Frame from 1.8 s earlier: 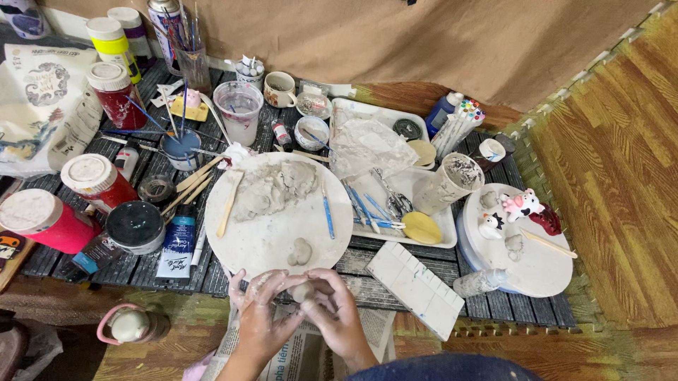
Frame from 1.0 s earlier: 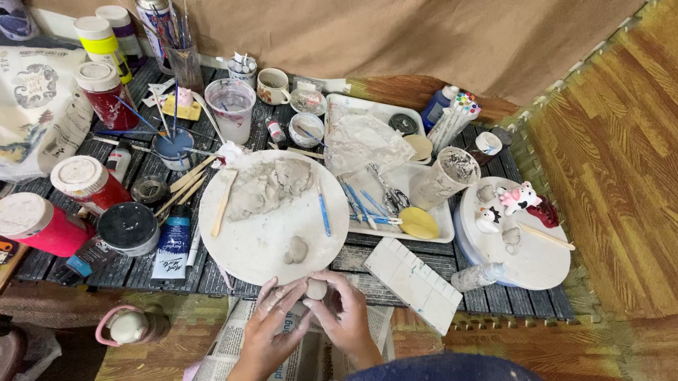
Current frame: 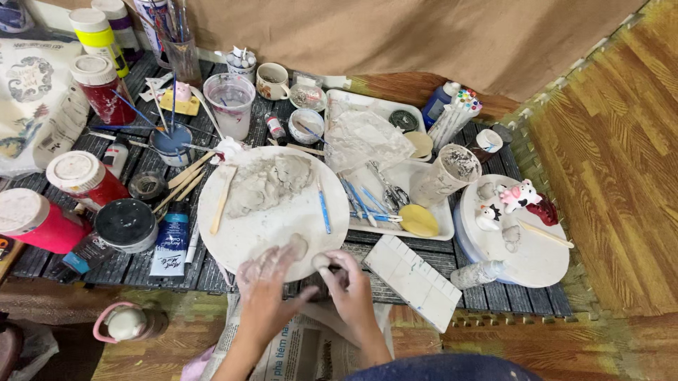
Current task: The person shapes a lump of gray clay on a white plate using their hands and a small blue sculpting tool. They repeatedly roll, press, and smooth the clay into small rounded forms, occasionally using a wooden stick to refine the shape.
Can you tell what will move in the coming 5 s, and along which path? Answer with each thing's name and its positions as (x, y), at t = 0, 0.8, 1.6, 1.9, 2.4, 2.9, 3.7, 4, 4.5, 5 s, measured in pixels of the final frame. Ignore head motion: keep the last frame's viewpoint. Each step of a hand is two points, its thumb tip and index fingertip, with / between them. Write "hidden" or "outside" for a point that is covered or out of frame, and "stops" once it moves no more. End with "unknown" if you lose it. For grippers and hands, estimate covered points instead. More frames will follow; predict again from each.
small gray clay ball: (321, 261) (303, 261) (290, 268) (291, 272) (296, 291) (227, 266) (258, 277) (260, 274) (275, 258) (275, 258)
left hand: (314, 292)/(292, 250) (297, 278)/(274, 239) (285, 283)/(265, 236) (288, 288)/(285, 263) (298, 308)/(289, 279) (235, 280)/(217, 258) (263, 292)/(251, 268) (270, 289)/(259, 265) (230, 254)/(219, 235) (184, 173)/(181, 174)
right hand: (321, 271)/(326, 255) (306, 274)/(311, 253) (295, 275)/(294, 262) (297, 276)/(293, 264) (306, 291)/(304, 279) (322, 260)/(318, 253) (295, 231)/(291, 224) (394, 223)/(393, 217) (369, 219)/(366, 208) (350, 230)/(343, 219)

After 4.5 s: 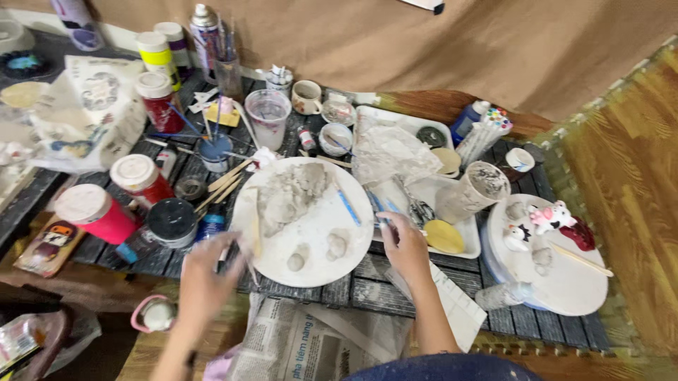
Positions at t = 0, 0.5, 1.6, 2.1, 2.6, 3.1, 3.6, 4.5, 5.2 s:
small gray clay ball: (297, 261) (297, 261) (297, 261) (297, 261) (297, 261) (297, 261) (297, 261) (297, 261) (281, 260)
white jar with black lid: (173, 222) (173, 222) (149, 221) (147, 232) (139, 255) (134, 252) (138, 246) stops
wooden sculpting knife: (230, 174) (230, 174) (230, 174) (230, 174) (230, 174) (230, 174) (225, 175) (252, 171) (315, 276)
left hand: (249, 254)/(239, 235) (211, 179)/(208, 179) (208, 218)/(195, 206) (193, 233)/(183, 201) (167, 256)/(159, 226) (180, 238)/(167, 222) (205, 172)/(199, 175) (219, 198)/(212, 188) (282, 270)/(273, 250)
right hand: (383, 226)/(380, 215) (363, 236)/(357, 224) (316, 271)/(308, 267) (299, 284)/(292, 276) (301, 281)/(294, 274) (303, 282)/(296, 278) (301, 286)/(298, 280) (298, 283)/(296, 271) (306, 270)/(305, 264)

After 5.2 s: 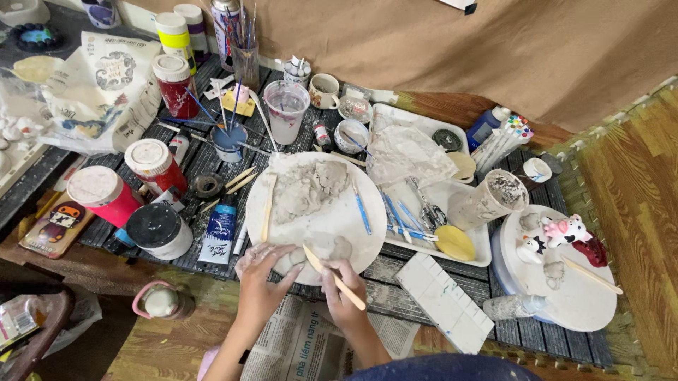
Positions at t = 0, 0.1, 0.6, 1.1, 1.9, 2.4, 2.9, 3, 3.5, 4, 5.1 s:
small gray clay ball: (298, 256) (297, 254) (296, 254) (293, 256) (290, 260) (293, 263) (283, 262) (286, 259) (286, 263) (300, 289) (334, 280)
wooden sculpting knife: (334, 277) (334, 275) (326, 277) (321, 283) (343, 285) (328, 181) (359, 195) (361, 211) stops
left hand: (301, 268)/(293, 247) (300, 266)/(293, 247) (301, 264)/(292, 245) (297, 265)/(291, 247) (295, 274)/(289, 250) (302, 275)/(297, 256) (291, 274)/(288, 253) (291, 274)/(290, 251) (295, 278)/(290, 249) (304, 297)/(296, 278) (337, 297)/(333, 270)
right hand: (324, 270)/(323, 264) (325, 268)/(323, 263) (317, 268)/(321, 265) (308, 266)/(312, 266) (326, 273)/(324, 269) (317, 179)/(322, 185) (346, 193)/(350, 194) (353, 211)/(355, 205) (351, 258)/(348, 256) (305, 296)/(303, 279) (337, 287)/(339, 264)

